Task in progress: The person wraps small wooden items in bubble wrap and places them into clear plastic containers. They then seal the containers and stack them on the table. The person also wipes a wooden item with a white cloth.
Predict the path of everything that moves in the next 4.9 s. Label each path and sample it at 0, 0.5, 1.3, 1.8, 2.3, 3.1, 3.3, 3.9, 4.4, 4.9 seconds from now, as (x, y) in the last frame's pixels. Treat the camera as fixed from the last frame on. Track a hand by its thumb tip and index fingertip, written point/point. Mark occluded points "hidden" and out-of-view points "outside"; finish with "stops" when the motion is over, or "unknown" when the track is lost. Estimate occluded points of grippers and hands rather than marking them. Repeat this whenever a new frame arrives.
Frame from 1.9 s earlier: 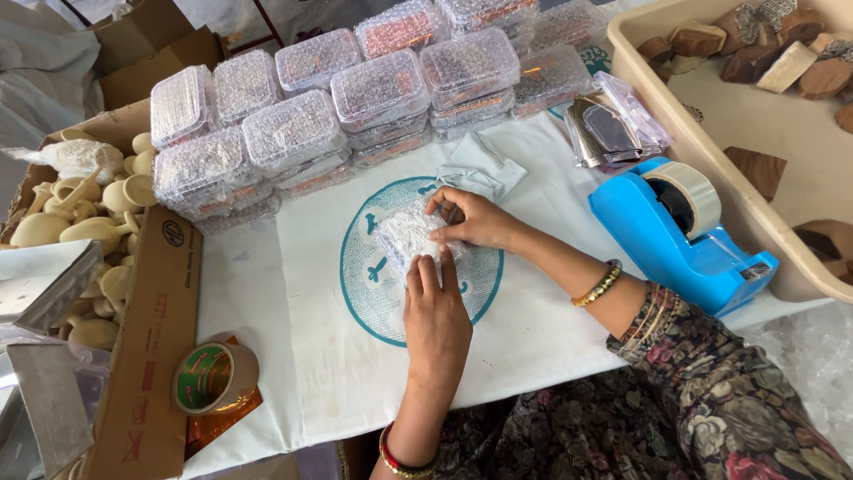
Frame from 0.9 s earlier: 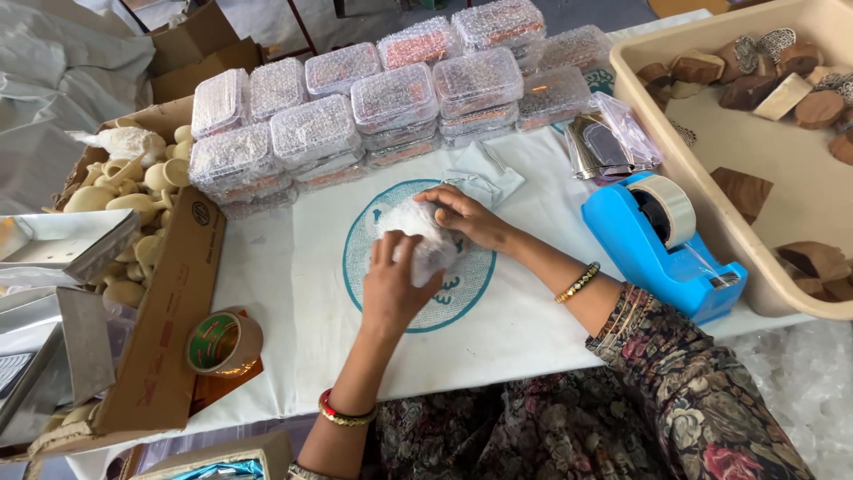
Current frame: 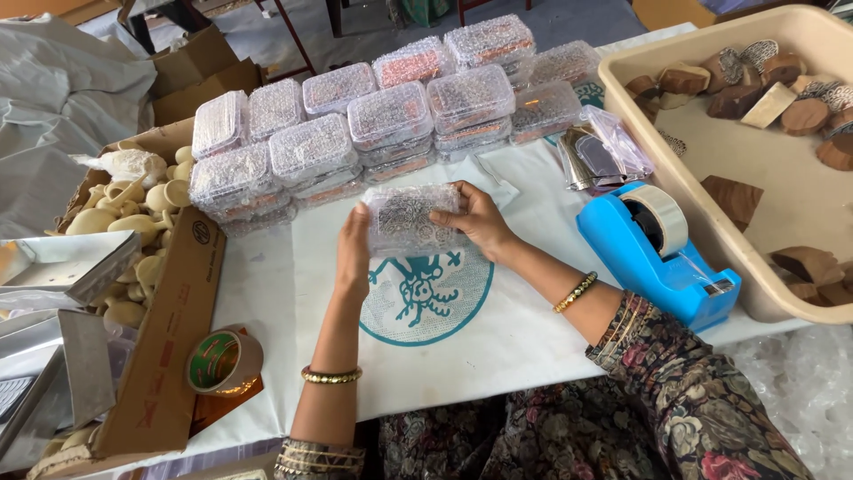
clear plastic container with bubble wrap: (412, 219) (418, 216) (421, 211) (422, 209) (424, 209) (421, 221) (420, 222) (444, 175) (567, 21) (555, 49)
left hand: (360, 205)/(376, 201) (395, 208)/(394, 207) (400, 215)/(396, 208) (420, 224)/(399, 209) (429, 235)/(405, 215) (425, 237)/(406, 229) (430, 236)/(408, 233) (415, 226)/(405, 214) stops
right hand: (433, 215)/(437, 194) (438, 207)/(442, 195) (428, 240)/(435, 180) (429, 234)/(435, 187) (430, 239)/(439, 178) (437, 261)/(400, 192) (448, 262)/(400, 197) (470, 197)/(419, 136) (593, 42)/outside (573, 72)/(533, 36)

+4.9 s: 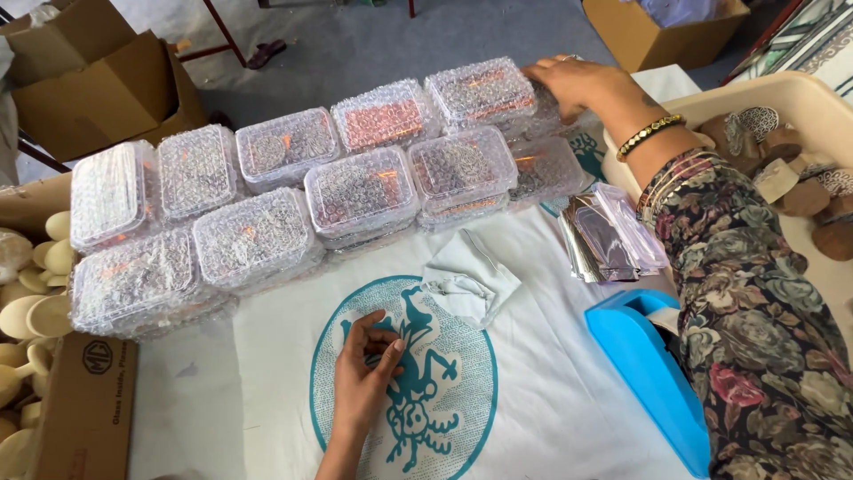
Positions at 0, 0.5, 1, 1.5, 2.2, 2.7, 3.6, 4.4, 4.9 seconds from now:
clear plastic container with bubble wrap: (549, 93) (554, 86) (581, 90) stops
left hand: (401, 341)/(385, 315) (406, 341)/(392, 315) (407, 339)/(396, 314) (408, 320)/(403, 326) (391, 311)/(396, 316) (396, 313)/(394, 311) (407, 324)/(407, 319) (397, 321)/(395, 314) (403, 430)/(406, 403)
right hand: (568, 121)/(523, 72) (576, 121)/(525, 64) (665, 115)/(617, 51) outside/(811, 438) outside outside (828, 369)/(794, 354) outside (830, 365)/(833, 310)

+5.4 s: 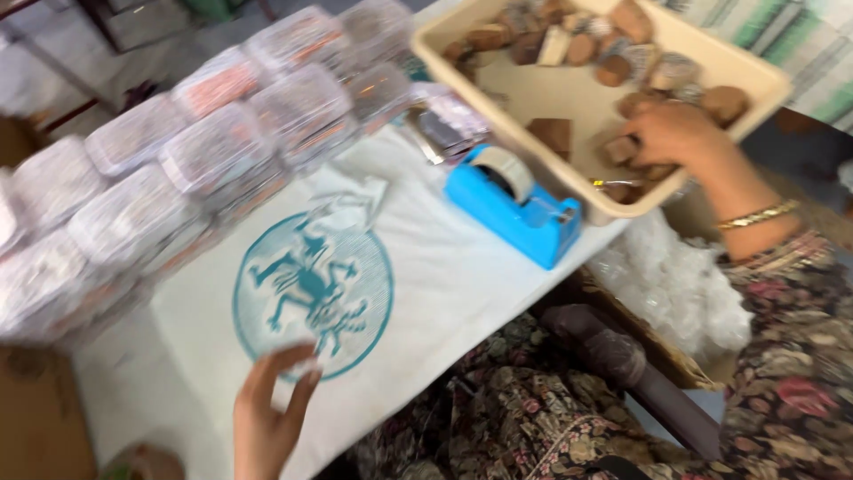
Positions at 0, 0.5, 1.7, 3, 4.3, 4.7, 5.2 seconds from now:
white wiping cloth: (346, 200) (346, 200) (346, 200) (288, 295) (280, 276) (296, 241) (296, 265)
round wooden block with snowflake carving: hidden (443, 239) (336, 270) hidden hidden (320, 273) hidden
small triangular wooden block: hidden (400, 231) (255, 312) (234, 317) (235, 291) (218, 290) (209, 321)
left hand: (315, 370)/(306, 350) (258, 280)/(259, 271) (330, 326)/(294, 286) (325, 321)/(270, 257) (299, 293)/(270, 264) (261, 291)/(224, 275) (252, 323)/(227, 282)
right hand: (637, 166)/(624, 140) (447, 257)/(424, 233) (351, 292)/(322, 261) (320, 293)/(293, 307) (316, 285)/(273, 266) (333, 240)/(290, 234) (325, 284)/(290, 263)

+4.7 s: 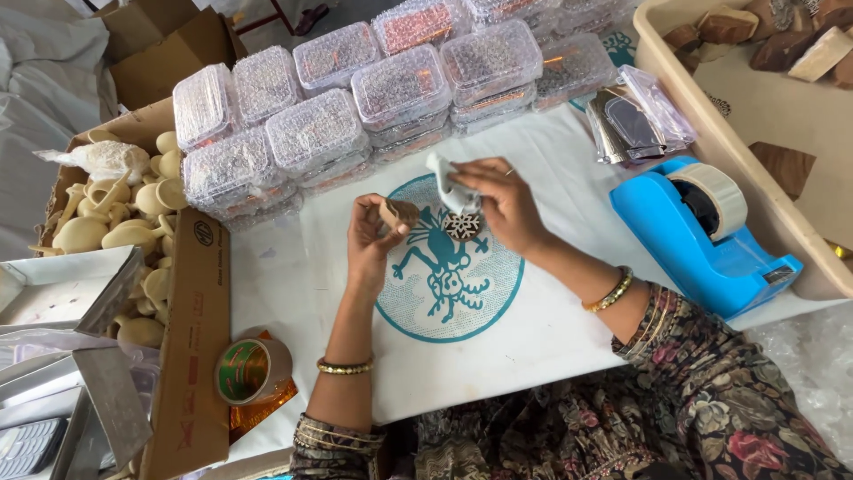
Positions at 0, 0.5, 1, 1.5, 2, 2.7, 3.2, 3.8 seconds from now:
white wiping cloth: (453, 187) (441, 209) (429, 217) (426, 216) (436, 209) (447, 217) (456, 204) (453, 211)
round wooden block with snowflake carving: (461, 224) hidden hidden hidden (423, 221) (411, 217) (450, 240) (433, 227)
small triangular wooden block: (397, 213) (383, 239) stops
left hand: (402, 222)/(375, 198) (383, 248)/(376, 205) (441, 242)/(432, 214) (426, 231)/(408, 198) (436, 233)/(421, 205) (417, 219)/(409, 207) (455, 242)/(447, 226) (440, 231)/(427, 216)
right hand: (483, 196)/(448, 178) (457, 235)/(434, 205) (456, 238)/(425, 209) (450, 241)/(425, 211) (464, 227)/(437, 196) (454, 226)/(440, 200) (464, 211)/(452, 212) (454, 227)/(441, 203)

